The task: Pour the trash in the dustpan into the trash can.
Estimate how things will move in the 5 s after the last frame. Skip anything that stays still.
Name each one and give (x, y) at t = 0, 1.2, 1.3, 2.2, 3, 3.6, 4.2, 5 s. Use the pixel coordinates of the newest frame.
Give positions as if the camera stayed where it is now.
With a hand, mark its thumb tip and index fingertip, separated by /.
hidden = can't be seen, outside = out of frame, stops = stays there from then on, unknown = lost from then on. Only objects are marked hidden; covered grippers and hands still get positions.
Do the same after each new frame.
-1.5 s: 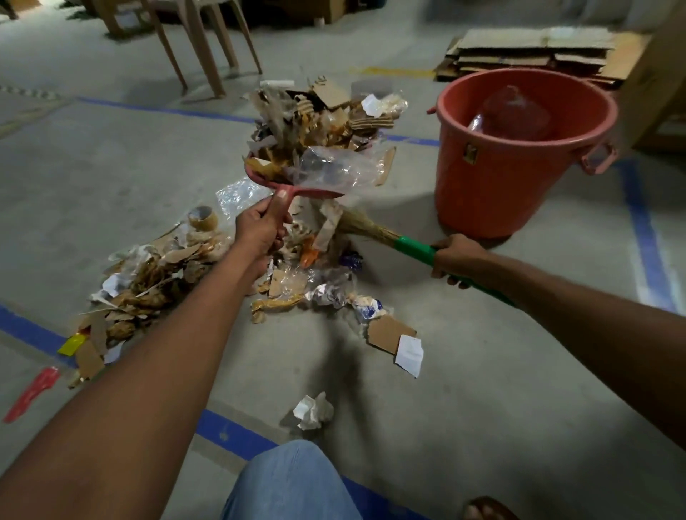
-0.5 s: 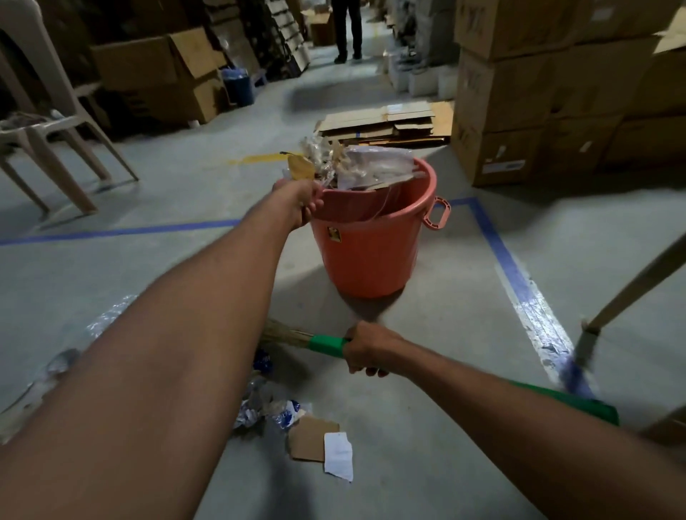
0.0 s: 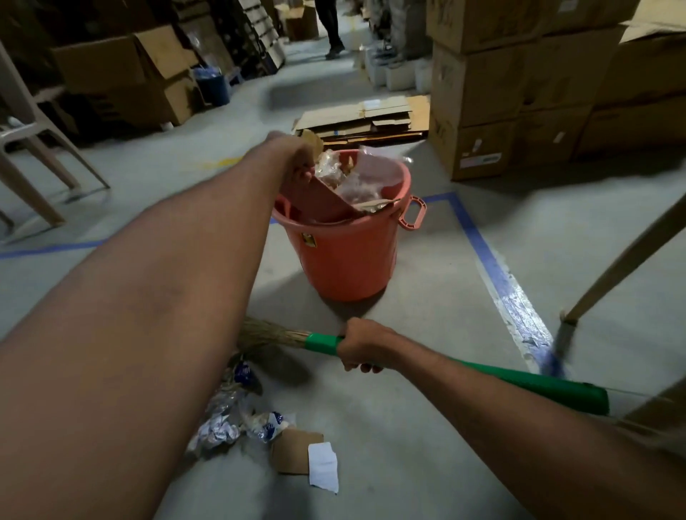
pink plastic dustpan: (324, 199) (106, 389) (68, 483) outside outside outside outside outside
grass broom with green handle: (322, 343) (306, 368) (295, 387) (223, 459) (195, 374) (212, 404) (205, 388) (187, 463)
left hand: (309, 171)/(304, 165) (51, 464)/(62, 466) outside outside outside outside outside outside
right hand: (347, 359)/(348, 351) (341, 394)/(332, 378) (332, 409)/(324, 392) (274, 466)/(257, 455) (232, 373)/(221, 365) (264, 381)/(229, 374) (249, 387)/(221, 373) (246, 421)/(201, 431)

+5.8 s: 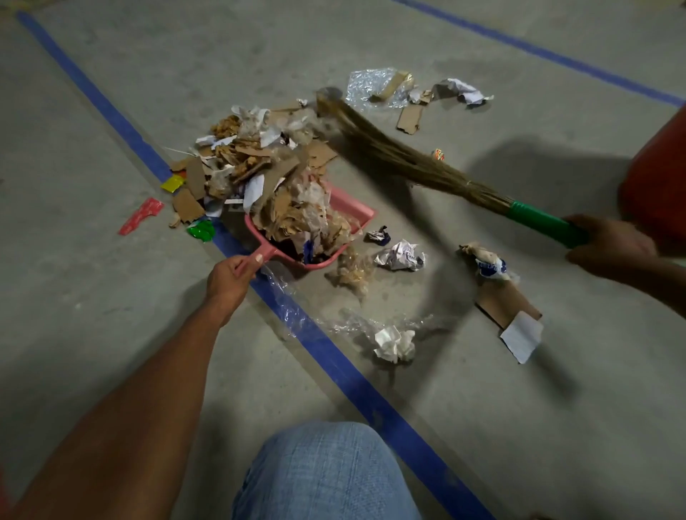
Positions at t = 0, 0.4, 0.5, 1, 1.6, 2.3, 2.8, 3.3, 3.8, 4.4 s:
pink plastic dustpan: (309, 227) (335, 200) (348, 186) (418, 107) outside outside outside outside outside (371, 35)
grass broom with green handle: (519, 212) (521, 213) (520, 215) (525, 228) (571, 223) (662, 243) (657, 253) (650, 247) (648, 231) (509, 210)
pile of cardboard and paper scraps: (273, 177) (321, 179) (334, 164) (408, 82) outside outside outside outside stops
left hand: (261, 256)/(258, 270) (282, 227)/(279, 236) (288, 218)/(286, 225) (346, 126)/(341, 152) (586, 28)/(553, 73) outside outside outside outside (331, 80)/(316, 95)
right hand: (572, 252)/(562, 221) (563, 259)/(558, 231) (562, 261)/(556, 233) (567, 276)/(560, 250) (618, 268)/(607, 248) outside outside/(680, 288) (685, 295)/(673, 279) (681, 272)/(671, 260) (549, 255)/(536, 235)

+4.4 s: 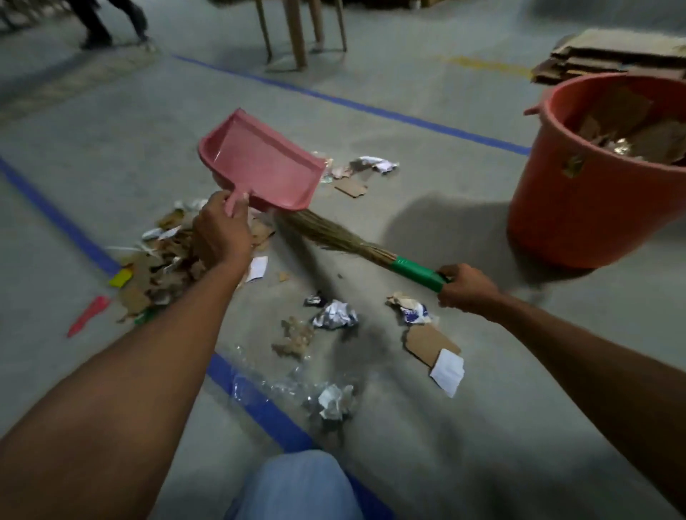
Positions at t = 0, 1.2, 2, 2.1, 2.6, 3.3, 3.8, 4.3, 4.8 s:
pink plastic dustpan: (263, 161) (166, 339) (158, 342) (165, 337) (170, 333) (185, 346) (180, 357) (154, 356) (166, 344)
grass broom with green handle: (405, 267) (298, 268) (279, 235) (275, 241) (297, 248) (332, 278) (311, 233) (271, 282) (284, 320)
pile of cardboard and paper scraps: (171, 257) (141, 284) (161, 278) (162, 274) (148, 293) (125, 284) (96, 263) (126, 298) (94, 307)
left hand: (235, 197)/(228, 206) (121, 370)/(115, 388) (115, 369)/(103, 400) (127, 361)/(118, 390) (125, 361)/(120, 387) (165, 385)/(167, 406) (148, 409)/(156, 424) (108, 401)/(119, 409) (126, 385)/(134, 397)
right hand: (441, 300)/(431, 284) (347, 268)/(325, 259) (303, 249)/(302, 238) (303, 253)/(300, 243) (345, 246)/(318, 232) (399, 283)/(357, 261) (346, 253)/(337, 228) (295, 295)/(292, 282) (317, 327)/(301, 315)

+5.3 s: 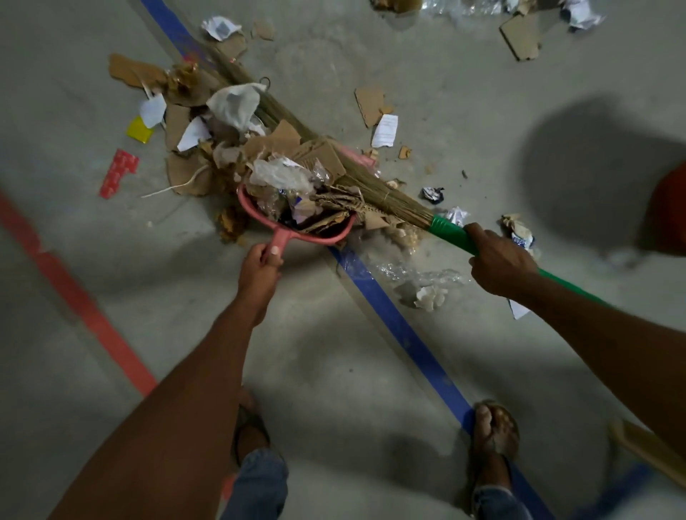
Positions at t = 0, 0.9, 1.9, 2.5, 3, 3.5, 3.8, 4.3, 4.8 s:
pink plastic dustpan: (302, 202) (409, 179) outside outside outside outside (519, 273) (243, 340) (122, 333)
grass broom with green handle: (442, 227) outside outside outside outside outside outside (420, 400) (314, 450)
pile of cardboard and paper scraps: (281, 172) (373, 154) outside outside outside outside outside (210, 193) (158, 148)
crumpled white paper ball: (430, 297) (430, 297) (430, 297) (430, 297) (430, 297) (430, 297) (430, 297) (430, 297) (360, 238)
brown cardboard piece: (520, 274) (520, 274) (520, 274) (520, 274) (520, 274) (520, 274) (520, 274) (466, 182) (463, 177)
white paper slip: (519, 309) (519, 309) (519, 309) (519, 309) (519, 309) (519, 309) (519, 309) (387, 129) (379, 160)
left hand: (275, 248)/(278, 248) (354, 271)/(355, 267) outside outside outside outside (446, 331)/(423, 305) (202, 396)/(201, 372) (82, 385)/(93, 369)
right hand: (473, 258)/(468, 231) outside outside outside outside outside outside (407, 460)/(411, 414) (299, 511)/(318, 475)

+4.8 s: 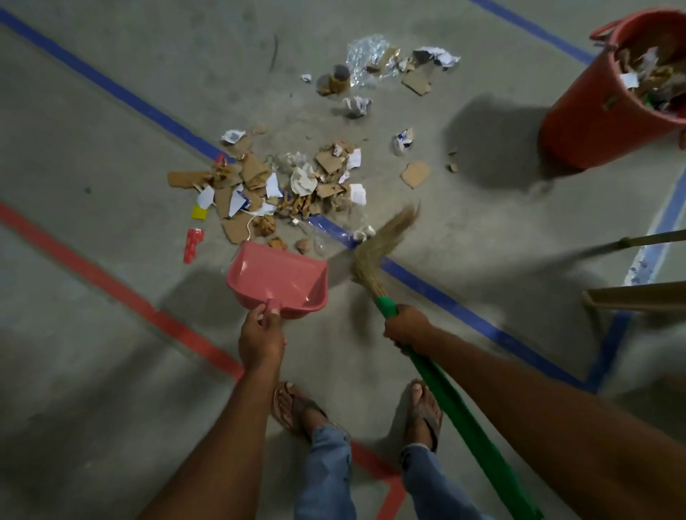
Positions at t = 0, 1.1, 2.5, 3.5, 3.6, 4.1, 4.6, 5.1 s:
pink plastic dustpan: (279, 279) (156, 345) (67, 293) (137, 137) (115, 134) (76, 146) (97, 98) (46, 123)
grass broom with green handle: (386, 307) (326, 284) (215, 278) (276, 151) (251, 154) (222, 178) (230, 150) (170, 149)
pile of cardboard and paper scraps: (279, 188) (235, 190) (182, 160) (216, 80) (204, 65) (220, 86) (207, 33) (244, 69)
red wrapper strip: (193, 244) (193, 244) (193, 244) (244, 27) (236, 40) (224, 115) (261, 106) (297, 96)
crumpled white paper ball: (363, 233) (359, 145) (359, 145) (359, 145) (359, 145) (359, 145) hidden hidden
left hand: (272, 303)/(267, 305) (162, 371)/(158, 370) (87, 320)/(77, 312) (132, 170)/(131, 163) (119, 168)/(117, 160) (76, 177)/(76, 168) (94, 137)/(97, 127) (47, 160)/(46, 152)
right hand: (390, 332)/(393, 323) (341, 316)/(338, 280) (227, 307)/(226, 276) (280, 187)/(289, 151) (256, 190)/(266, 154) (211, 184)/(231, 189) (220, 185)/(246, 154) (168, 164)/(185, 159)

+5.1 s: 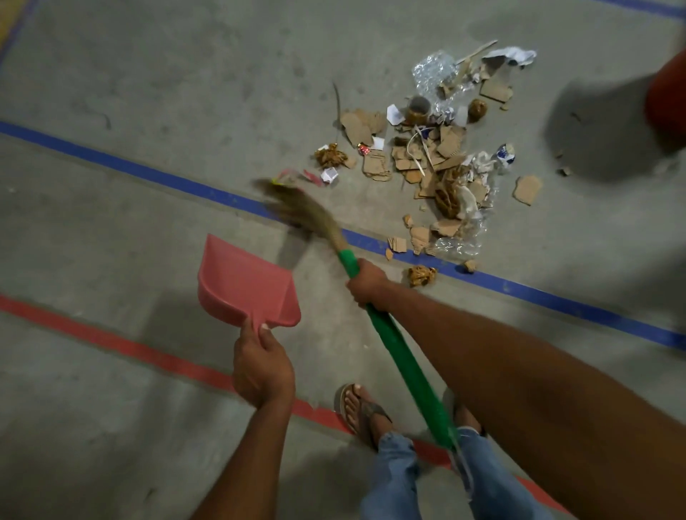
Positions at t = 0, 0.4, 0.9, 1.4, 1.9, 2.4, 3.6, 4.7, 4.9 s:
pink plastic dustpan: (247, 284) (314, 260) (383, 286) (449, 227) (519, 180) (521, 140) (563, 31) (467, 83) (462, 44)
grass broom with green handle: (349, 262) (480, 251) (525, 334) (591, 247) outside (578, 208) (666, 95) (642, 28) outside
pile of cardboard and paper scraps: (429, 161) (448, 138) (482, 151) (531, 114) (586, 74) (589, 31) outside (539, 5) (522, 24)
red wrapper strip: (396, 145) (433, 128) (371, 172) (371, 172) (371, 172) (371, 172) (371, 172) hidden hidden
left hand: (266, 327)/(253, 314) (328, 308)/(318, 292) (388, 330)/(377, 314) (450, 270)/(436, 256) (513, 225)/(499, 213) (511, 175)/(498, 168) (566, 57)/(547, 59) (481, 110)/(463, 113) (472, 71)/(455, 77)
right hand: (359, 282)/(362, 266) (483, 298)/(494, 266) (544, 368)/(535, 338) (601, 292)/(607, 257) outside (595, 244)/(593, 219) outside outside/(679, 33) (629, 16)/(621, 4)

